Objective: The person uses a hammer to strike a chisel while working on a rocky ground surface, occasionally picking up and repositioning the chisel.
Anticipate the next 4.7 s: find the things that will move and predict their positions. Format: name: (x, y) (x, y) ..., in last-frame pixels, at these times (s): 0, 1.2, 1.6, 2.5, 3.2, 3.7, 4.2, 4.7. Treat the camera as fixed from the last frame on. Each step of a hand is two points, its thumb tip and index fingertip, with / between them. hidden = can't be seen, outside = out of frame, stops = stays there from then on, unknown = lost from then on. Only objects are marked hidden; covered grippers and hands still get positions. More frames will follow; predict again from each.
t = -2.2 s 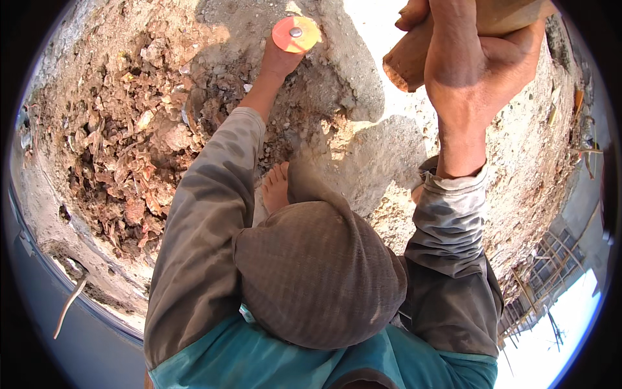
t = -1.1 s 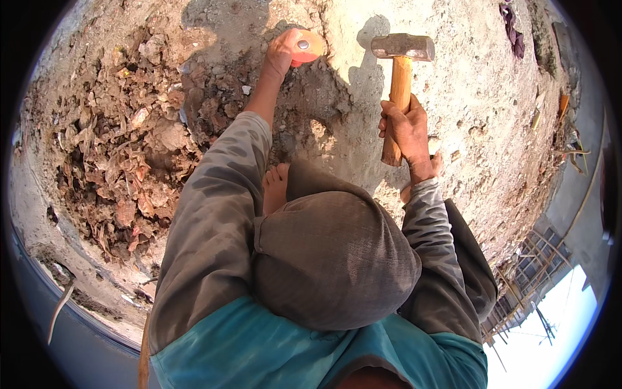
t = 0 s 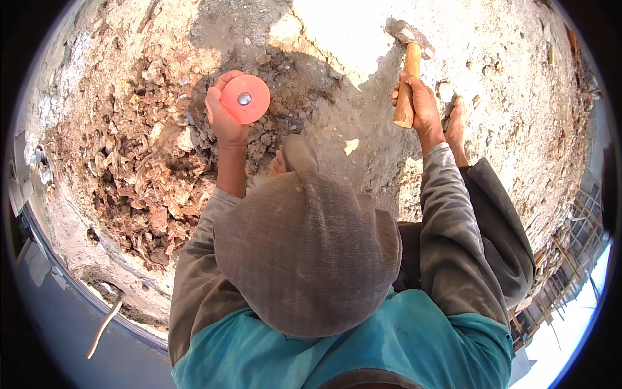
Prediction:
chisel with orange hand guard: (244, 99) (249, 124) (273, 142) (282, 133) (242, 156) (201, 144) (298, 46) (294, 38)
wooden-handled sledge hammer: (411, 64) (404, 69) (402, 74) (397, 73) (404, 71) (408, 66) (414, 70) (402, 79)
left hand: (220, 88)/(243, 77) (258, 108)/(242, 93) (303, 144)/(285, 111) (289, 136)/(286, 115) (260, 157)/(251, 151) (242, 117)/(240, 110) (320, 54)/(312, 35) (288, 31)/(301, 23)
right hand: (404, 74)/(400, 77) (393, 103)/(412, 87) (378, 109)/(404, 87) (378, 104)/(403, 90) (383, 97)/(404, 85) (401, 71)/(399, 73) (410, 76)/(406, 75) (386, 96)/(393, 86)

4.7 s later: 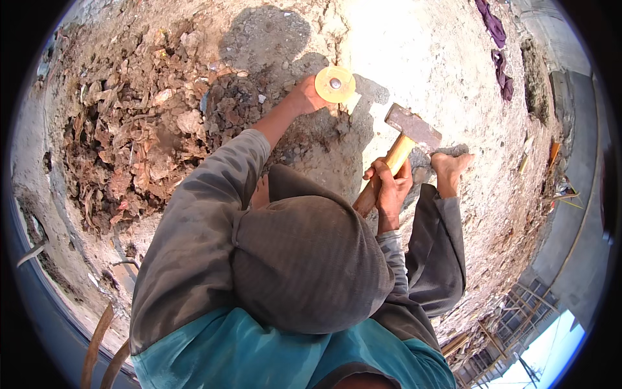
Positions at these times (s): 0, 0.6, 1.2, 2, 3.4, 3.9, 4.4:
chisel with orange hand guard: (334, 86) (332, 95) (343, 92) (349, 95) (355, 106) (350, 113) (319, 135)
wooden-handled sledge hammer: (398, 154) (369, 114) (379, 116) (523, 83) (387, 131) (373, 138) (399, 165)
left hand: (324, 75)/(336, 73) (339, 107)/(347, 89) (349, 107)/(354, 90) (345, 108)/(351, 92) (348, 111)/(348, 100) (350, 117)/(351, 105) (322, 133)/(320, 121)
right hand: (381, 163)/(388, 157) (362, 126)/(368, 115) (370, 132)/(375, 116) (453, 84)/(469, 74) (373, 152)/(378, 148) (366, 152)/(372, 150) (379, 179)/(384, 177)

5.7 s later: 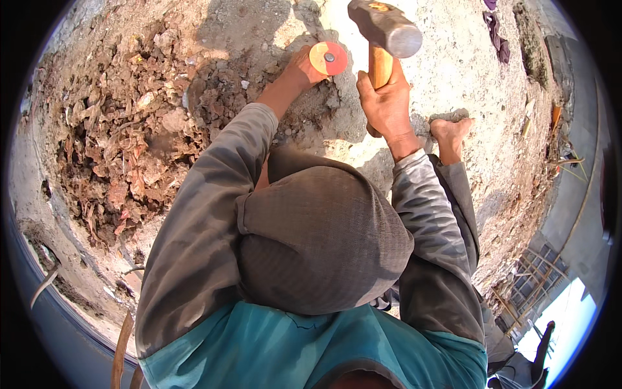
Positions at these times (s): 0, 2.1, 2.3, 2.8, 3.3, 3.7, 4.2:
chisel with orange hand guard: (328, 59) (283, 96) (244, 113) (280, 90) (268, 76) (275, 113) (268, 92)
wooden-handled sledge hammer: (381, 60) (384, 152) (384, 148) (383, 150) (379, 150) (379, 150) (385, 150)
left hand: (337, 71)/(332, 55) (296, 92)/(295, 96) (265, 113)/(264, 119) (302, 80)/(301, 88) (284, 68)/(286, 73) (293, 108)/(291, 112) (288, 90)/(286, 88)
right hand: (370, 78)/(376, 70) (372, 158)/(371, 157) (372, 154)/(371, 154) (371, 155)/(371, 156) (366, 154)/(366, 154) (364, 154)/(365, 156) (378, 147)/(372, 150)

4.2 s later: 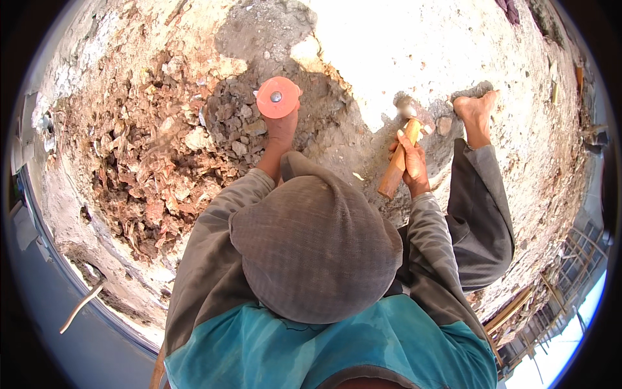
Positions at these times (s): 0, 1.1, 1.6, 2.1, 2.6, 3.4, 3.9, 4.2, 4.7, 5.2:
chisel with orange hand guard: (277, 98) (369, 118) (374, 117) (372, 119) (371, 119) (350, 133) (256, 127) (302, 95) (284, 78) (261, 92)
wooden-handled sledge hammer: (408, 138) (358, 151) (410, 170) (448, 181) (446, 181) (347, 145) (384, 146) (389, 146) (391, 145) (396, 147)
left hand: (296, 93)/(294, 91) (377, 124)/(373, 110) (380, 124)/(379, 108) (378, 124)/(375, 108) (375, 121)/(371, 109) (355, 125)/(352, 115) (274, 126)/(272, 118) (309, 90)/(311, 87) (297, 71)/(297, 74) (284, 87)/(284, 91)
right hand: (399, 135)/(396, 139) (401, 152)/(410, 157) (441, 147)/(455, 144) (456, 157)/(470, 156) (451, 149)/(464, 150) (390, 149)/(397, 144) (390, 167)/(394, 164) (388, 172)/(392, 169) (381, 168)/(383, 168) (378, 163)/(382, 163)

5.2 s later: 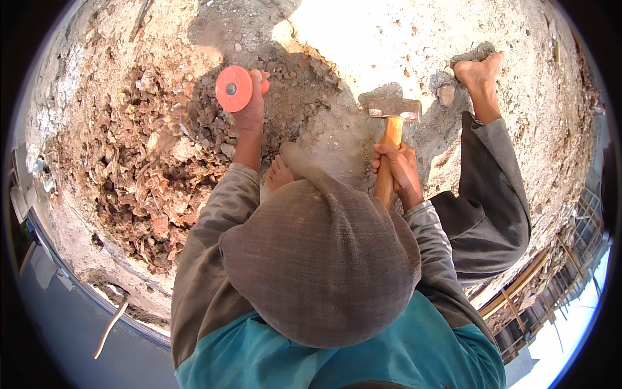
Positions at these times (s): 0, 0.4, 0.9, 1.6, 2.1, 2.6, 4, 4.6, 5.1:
chisel with orange hand guard: (238, 88) (245, 137) (205, 146) (126, 285) (157, 221) (162, 213) (129, 43) (266, 4) (280, 20)
wooden-handled sledge hammer: (392, 136) (399, 142) (439, 194) (439, 194) (390, 132) hidden (408, 36) (403, 17) (415, 34)
left hand: (261, 78)/(263, 82) (261, 119)/(258, 123) (212, 130)/(209, 138) (86, 279)/(107, 259) (153, 193)/(163, 195) (159, 193)/(157, 190) (146, 27)/(147, 17) (272, 15)/(262, 14) (292, 20)/(274, 15)
right hand: (377, 145)/(382, 145) (377, 143)/(378, 143) (434, 118)/(423, 106) (431, 201)/(382, 130) (388, 132)/(405, 120) (396, 139)/(392, 132) (397, 50)/(399, 38) (392, 46)/(394, 44) (410, 41)/(406, 43)

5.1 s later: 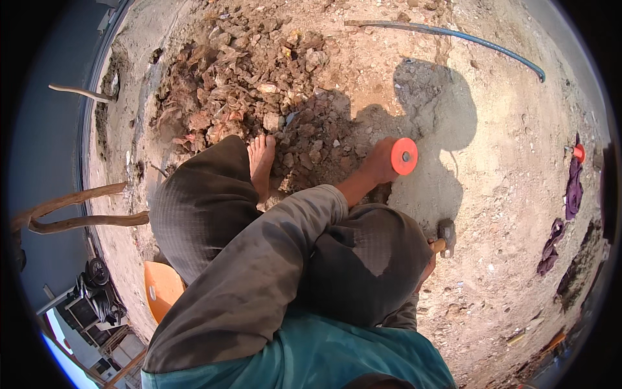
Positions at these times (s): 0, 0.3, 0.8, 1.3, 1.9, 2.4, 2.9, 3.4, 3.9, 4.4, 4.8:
chisel with orange hand guard: (402, 157) (405, 154) (402, 135) (406, 128) (401, 124) (405, 123) (401, 122) (399, 123) (389, 121) stops
wooden-handled sledge hammer: (439, 244) (442, 246) (439, 245) (451, 180) (425, 170) (494, 184) (537, 180) (540, 182) (504, 178) (442, 164) (402, 165)
left hand: (406, 165)/(405, 151) (417, 172)/(417, 157) (421, 156)/(421, 144) (424, 152)/(424, 138) (419, 147)/(419, 131) (419, 144)/(418, 130) (415, 143)/(412, 126) (410, 147)/(408, 127) (362, 145)/(361, 126) (324, 113)/(322, 103) (347, 111)/(349, 104)
right hand: (433, 244)/(430, 242) (435, 247)/(432, 245) (427, 242)/(428, 244) (437, 175)/(445, 177) (424, 171)/(431, 171) (469, 164)/(476, 166) (493, 146)/(500, 147) (514, 155)/(515, 160) (473, 175)/(478, 173) (425, 173)/(429, 172) (384, 177)/(389, 176)

